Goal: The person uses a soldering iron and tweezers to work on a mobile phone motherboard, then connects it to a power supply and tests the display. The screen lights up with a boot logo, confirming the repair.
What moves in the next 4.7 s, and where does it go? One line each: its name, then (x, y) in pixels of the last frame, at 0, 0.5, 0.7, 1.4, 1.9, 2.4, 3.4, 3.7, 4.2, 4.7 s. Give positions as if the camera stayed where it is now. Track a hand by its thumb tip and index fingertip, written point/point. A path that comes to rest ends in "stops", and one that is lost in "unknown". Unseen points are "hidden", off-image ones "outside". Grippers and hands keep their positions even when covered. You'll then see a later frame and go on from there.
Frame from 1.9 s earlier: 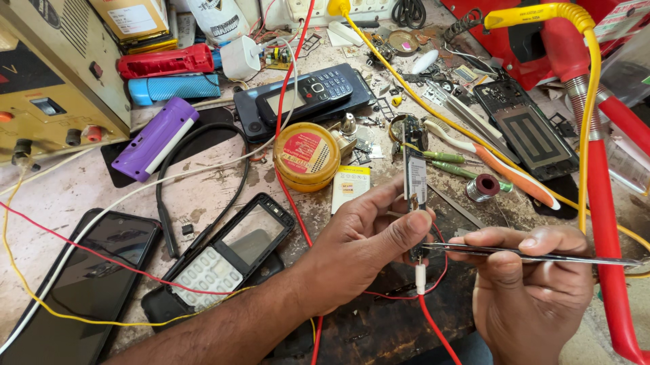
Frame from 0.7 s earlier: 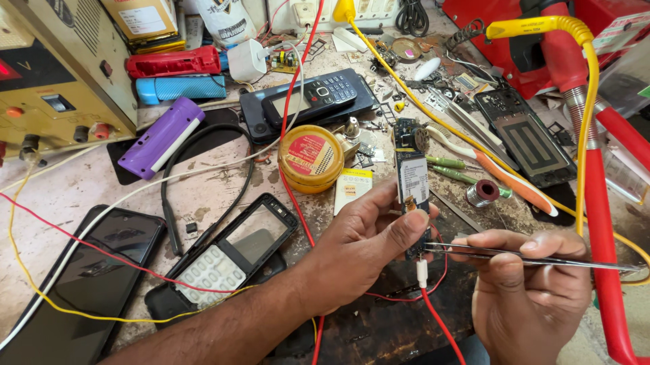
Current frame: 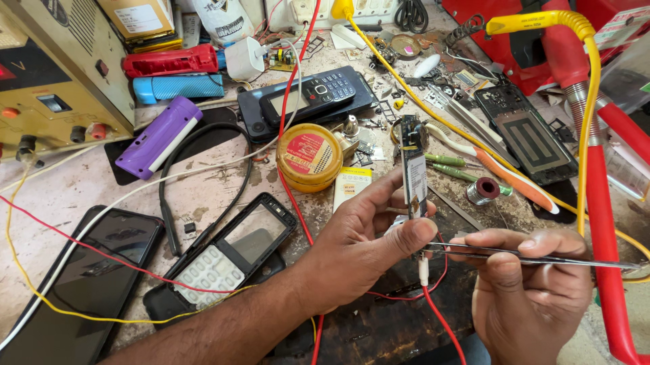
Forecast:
blue phone motherboard: (414, 185) (415, 183) (415, 181) (416, 182) (415, 182) (414, 184) (416, 180) (415, 180) (419, 182) (386, 188)
long metal tweezers: (530, 259) (533, 258) (533, 257) (533, 257) (533, 256) (534, 258) (532, 258) (532, 259) (534, 260) (578, 260)
red USB cable with white plug: (437, 314) (440, 313) (442, 312) (442, 312) (441, 312) (436, 313) (445, 313) (446, 313) (447, 314) (490, 292)
left hand: (426, 228)/(425, 170) (427, 229)/(426, 171) (428, 230)/(428, 176) (427, 231)/(427, 177) (430, 231)/(425, 173) (430, 240)/(417, 164) (428, 229)/(429, 176) (428, 229)/(426, 175) (431, 233)/(434, 181) (429, 240)/(408, 168)
right hand: (503, 256)/(523, 257) (503, 256)/(527, 257) (501, 257)/(526, 258) (500, 255)/(523, 255) (501, 255)/(524, 255) (499, 256)/(520, 258) (501, 260)/(525, 256) (497, 260)/(525, 258) (495, 260)/(525, 255) (579, 267)/(572, 257)

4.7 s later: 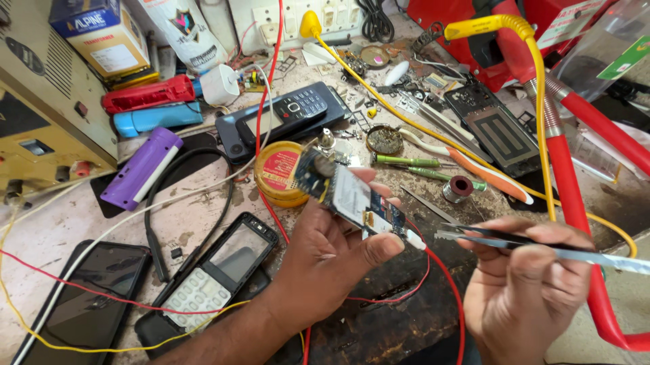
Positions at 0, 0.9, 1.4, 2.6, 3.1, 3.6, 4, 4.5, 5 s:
blue phone motherboard: (350, 198) (368, 255) (372, 246) (417, 255) (413, 271) (399, 270) (391, 262) (391, 271) (390, 271)
long metal tweezers: (538, 247) (533, 253) (505, 238) (514, 322) (477, 317) (452, 259) (435, 246) (462, 238) (451, 257)
red USB cable with white plug: (454, 287) (454, 206) (330, 348) (313, 355) outside (287, 348) (302, 327) (304, 334) (312, 340)
left hand: (393, 243)/(370, 177) (413, 267)/(389, 207) (409, 262)/(388, 194) (379, 228)/(417, 289) (383, 243)/(399, 305) (382, 239)/(395, 273) (333, 269)/(332, 231) (325, 259)/(331, 251) (321, 252)/(330, 248)
right hand: (537, 255)/(534, 246) (508, 253)/(523, 239) (468, 240)/(486, 228) (520, 312)/(493, 290) (491, 343)/(489, 303) (430, 312)/(446, 260) (406, 289)/(416, 248) (450, 247)/(441, 221) (427, 266)/(425, 240)

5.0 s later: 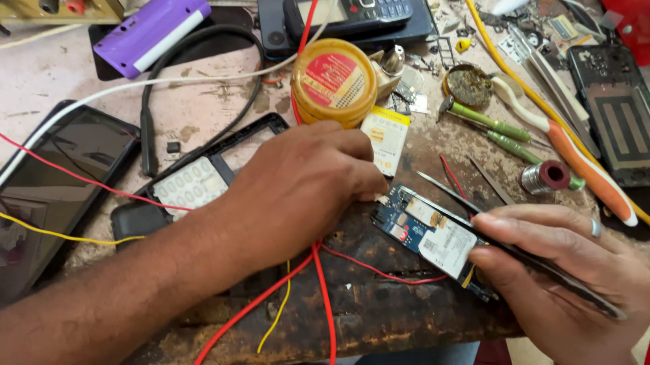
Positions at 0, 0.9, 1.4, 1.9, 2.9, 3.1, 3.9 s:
blue phone motherboard: (439, 241) (431, 247) (427, 244) stops
long metal tweezers: (518, 250) (500, 262) (493, 257) (495, 251) (492, 253) (494, 252) (495, 244)
right hand: (479, 249)/(493, 220) (456, 237)/(473, 227) (451, 233)/(467, 223) (455, 233)/(468, 226) (452, 235)/(465, 228) (451, 234)/(466, 227) (458, 236)/(468, 224)

